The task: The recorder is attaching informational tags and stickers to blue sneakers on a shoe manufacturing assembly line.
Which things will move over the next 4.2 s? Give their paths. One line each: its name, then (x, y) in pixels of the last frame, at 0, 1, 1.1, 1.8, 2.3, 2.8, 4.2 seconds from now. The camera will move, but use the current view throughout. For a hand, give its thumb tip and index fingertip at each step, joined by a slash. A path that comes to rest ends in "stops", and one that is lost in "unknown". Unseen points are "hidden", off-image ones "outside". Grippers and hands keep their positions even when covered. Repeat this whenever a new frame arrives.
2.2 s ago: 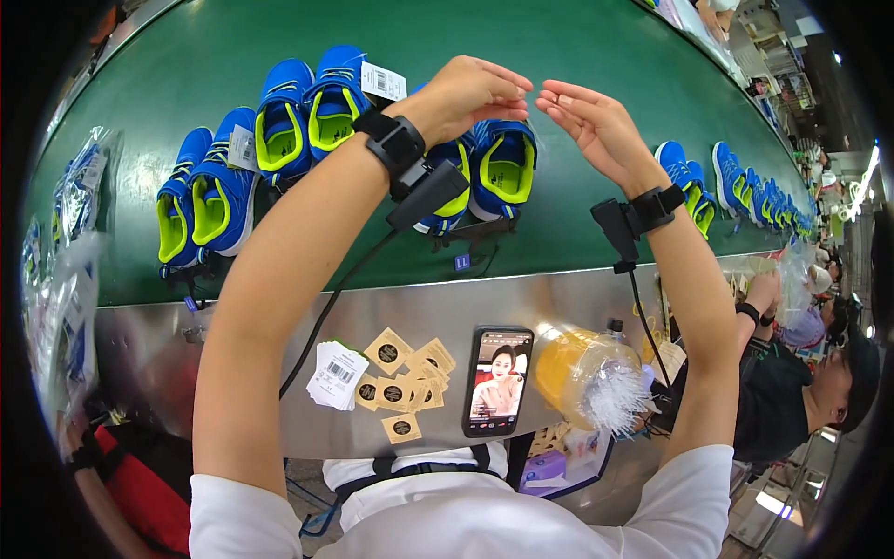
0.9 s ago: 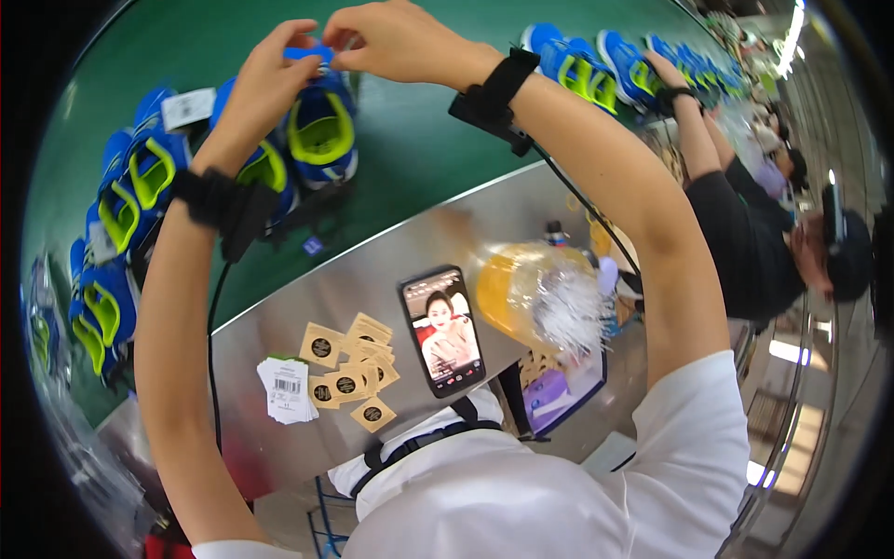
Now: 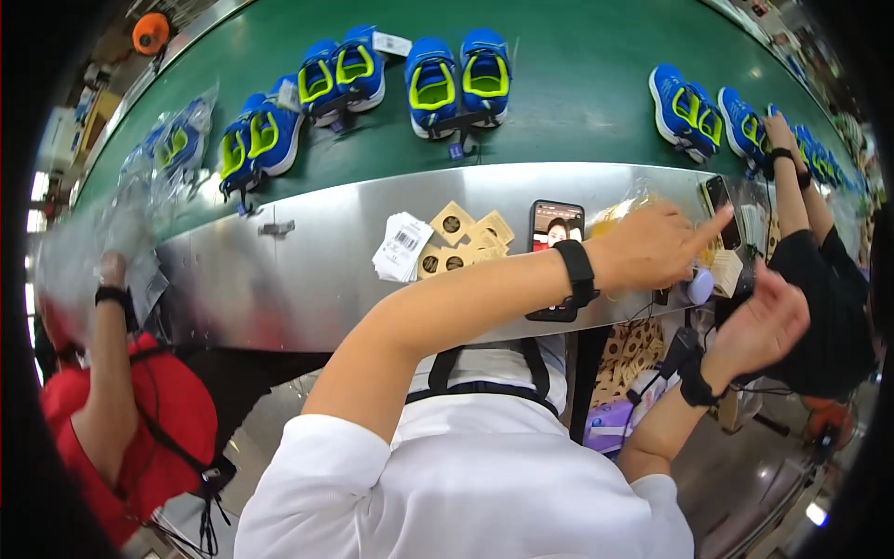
white barcode tag with green back: (404, 245) (406, 241) (402, 238) (427, 304) (449, 265) (476, 272) hidden
brown tag with black round logo: hidden (461, 312) (459, 314) (457, 317) hidden hidden (529, 277)
left hand: (680, 279)/(719, 205) (406, 226)/(391, 229) (400, 221)/(396, 225) (408, 303)/(406, 296) (443, 251)/(441, 226) (477, 260)/(475, 247) (532, 352)/(540, 328)
right hand: (790, 297)/(786, 284) (474, 318)/(469, 292) (476, 320)/(471, 291) (462, 329)/(477, 315) (525, 268)/(507, 234) (513, 271)/(516, 269) (534, 283)/(530, 278)

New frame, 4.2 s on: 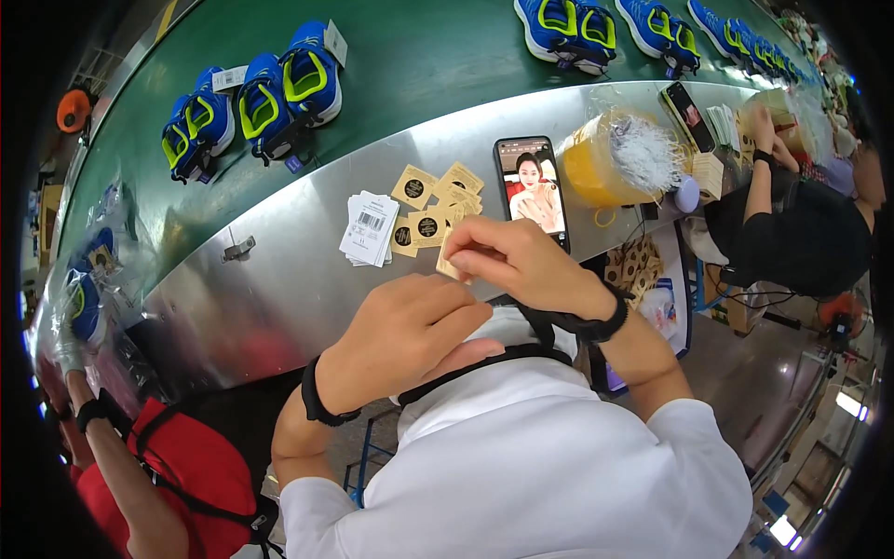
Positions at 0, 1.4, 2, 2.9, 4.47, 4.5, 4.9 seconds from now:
left hand: (476, 341)/(476, 313) (456, 555)/(401, 554) (453, 554)/(401, 546) (461, 545)/(397, 545) (454, 514)/(405, 509) (453, 514)/(404, 509) (456, 500)/(409, 495)
right hand: (460, 260)/(455, 255) (578, 388)/(576, 351) (579, 382)/(577, 347) (583, 381)/(578, 344) (581, 374)/(578, 337) stops

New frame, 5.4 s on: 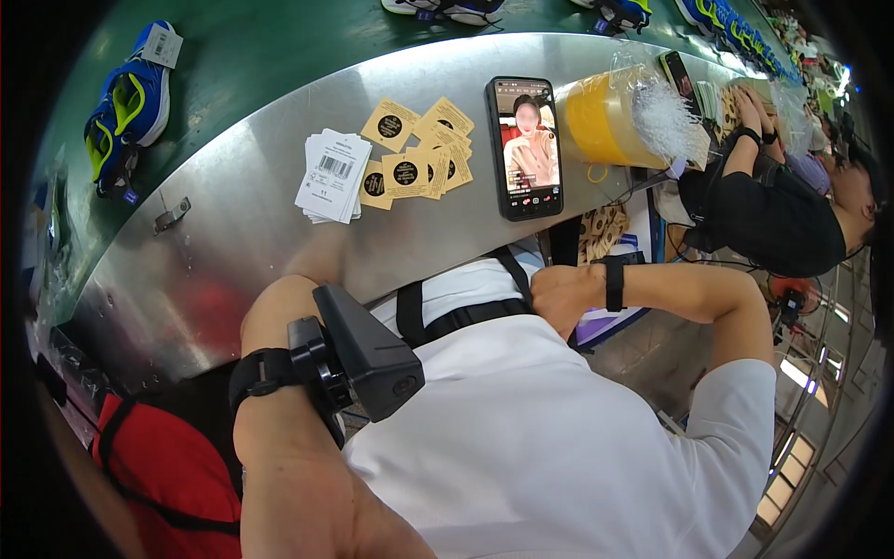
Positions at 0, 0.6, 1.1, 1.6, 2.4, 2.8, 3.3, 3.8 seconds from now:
left hand: outside outside outside outside (547, 549)/outside (82, 174)/(88, 177) outside outside

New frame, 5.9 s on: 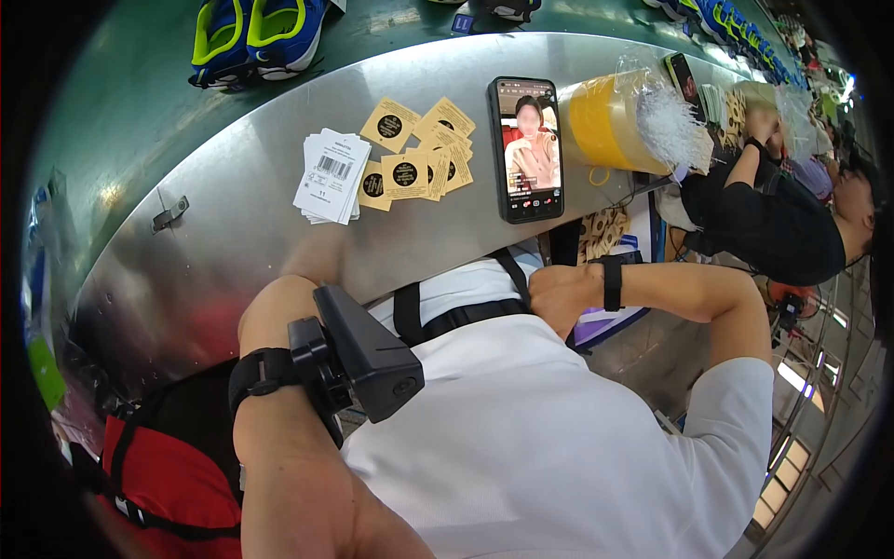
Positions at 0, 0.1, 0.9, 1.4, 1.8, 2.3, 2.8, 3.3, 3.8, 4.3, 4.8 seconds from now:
brown tag with black round logo: hidden hidden hidden hidden hidden hidden hidden (636, 233) (670, 104) hidden hidden
left hand: outside outside outside outside outside outside outside (634, 297)/(701, 151) (647, 126)/(676, 32) (608, 14)/outside outside
right hand: (555, 353)/(550, 316) (555, 352)/(550, 316) (556, 352)/(550, 315) (553, 343)/(556, 312) (558, 351)/(550, 314) (558, 350)/(552, 311) (553, 335)/(560, 309) (661, 242)/(637, 236) (720, 86)/(707, 59) outside outside

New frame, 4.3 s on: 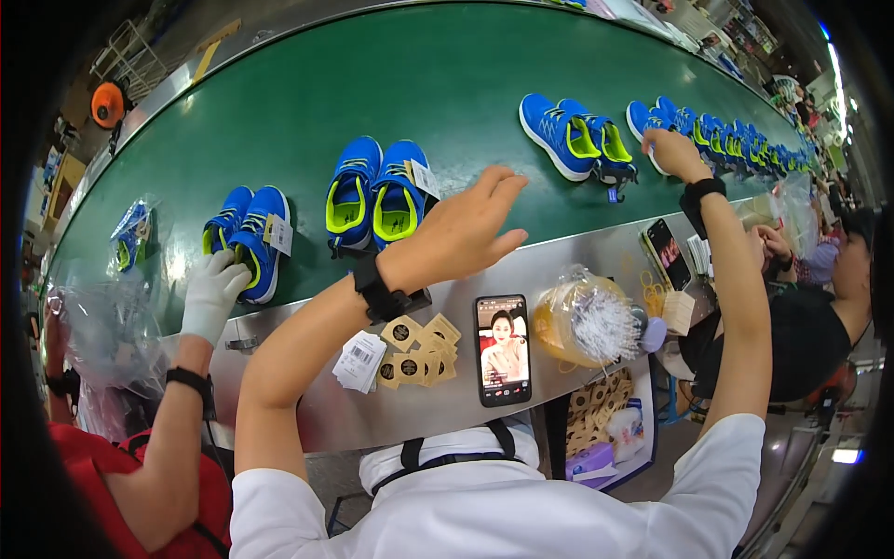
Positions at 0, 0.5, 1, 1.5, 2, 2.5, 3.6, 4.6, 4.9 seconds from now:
white barcode tag with green back: hidden hidden (541, 176) hidden hidden hidden hidden (421, 156) (421, 156)
pair of blue and lime sneakers: (573, 138) (548, 139) (459, 181) (450, 176) (442, 176) (402, 196) stops
left hand: (519, 236)/(522, 182) (480, 213)/(485, 186) (484, 119)/(490, 117) (474, 132)/(481, 132) (482, 118)/(479, 120) (470, 111)/(470, 106) (433, 125)/(429, 112) (623, 359)/(671, 302) (617, 345)/(656, 303)
right hand: (646, 142)/(636, 140) (566, 152)/(581, 146) (540, 150)/(520, 152) (499, 131)/(494, 134) (495, 114)/(493, 106) (478, 110)/(476, 104) (431, 124)/(431, 126) (649, 338)/(652, 328) (730, 413)/(722, 401)

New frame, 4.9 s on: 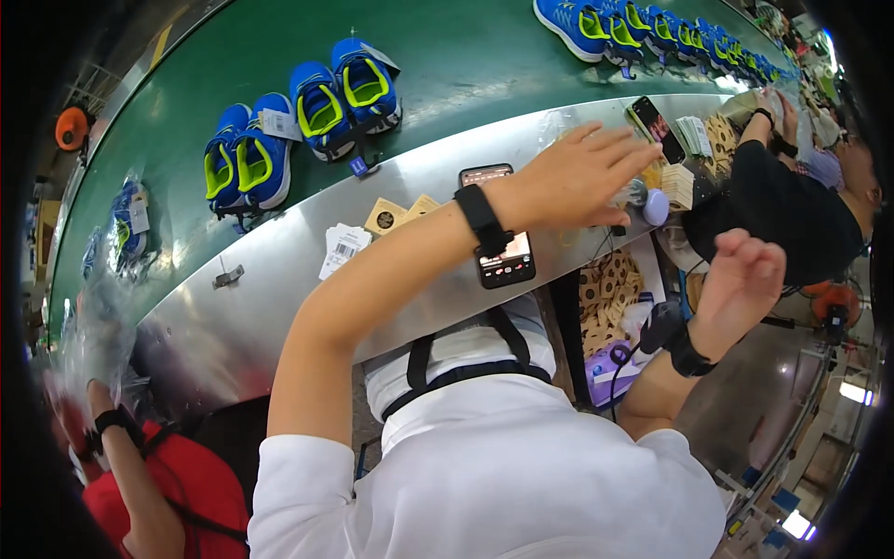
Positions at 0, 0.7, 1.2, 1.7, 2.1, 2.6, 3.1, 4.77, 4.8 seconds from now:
white barcode tag with green back: (345, 250) (360, 246) (348, 263) (391, 272) (394, 275) (370, 222) (621, 81) (455, 44) (455, 45)
brown tag with black round logo: hidden (410, 244) (409, 254) (431, 246) (423, 241) (412, 235) (636, 66) hidden hidden
pair of blue and lime sneakers: (584, 28) (584, 28) (584, 28) (584, 28) (584, 28) (584, 28) (584, 28) (417, 87) (415, 88)
left hand: (622, 204)/(656, 146) (366, 236)/(335, 244) (347, 253)/(356, 259) (390, 255)/(380, 233) (396, 257)/(393, 248) (413, 262)/(420, 251) (480, 192)/(470, 162) (428, 43)/(430, 43) (427, 43)/(429, 43)
right hand: (769, 266)/(757, 251) (414, 254)/(416, 236) (413, 252)/(421, 248) (437, 234)/(424, 209) (424, 250)/(415, 227) (438, 241)/(429, 237) (643, 27)/(630, 20) (451, 29)/(447, 29) (448, 29)/(443, 29)

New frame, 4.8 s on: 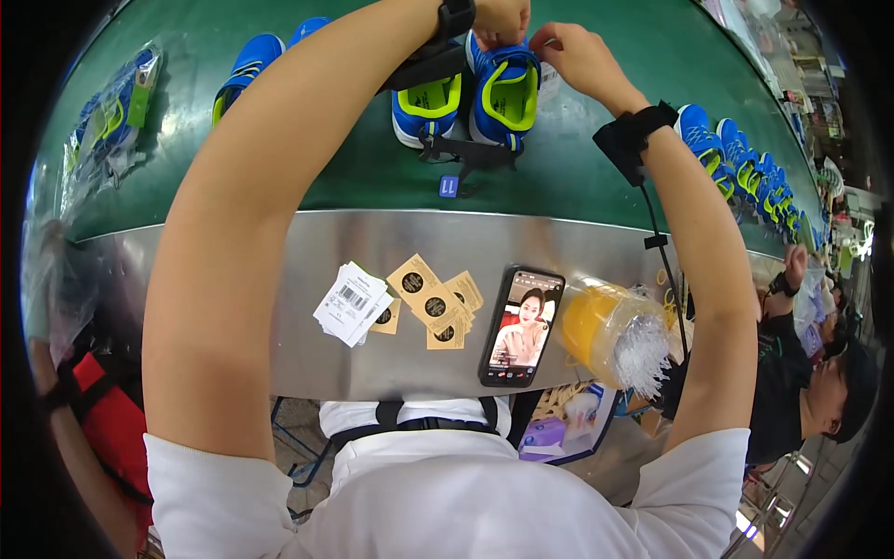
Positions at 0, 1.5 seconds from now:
pair of blue and lime sneakers: (465, 98) (429, 101)
left hand: (509, 49)/(510, 49) (495, 14)/(484, 20)
right hand: (544, 46)/(538, 40) (518, 12)/(524, 6)

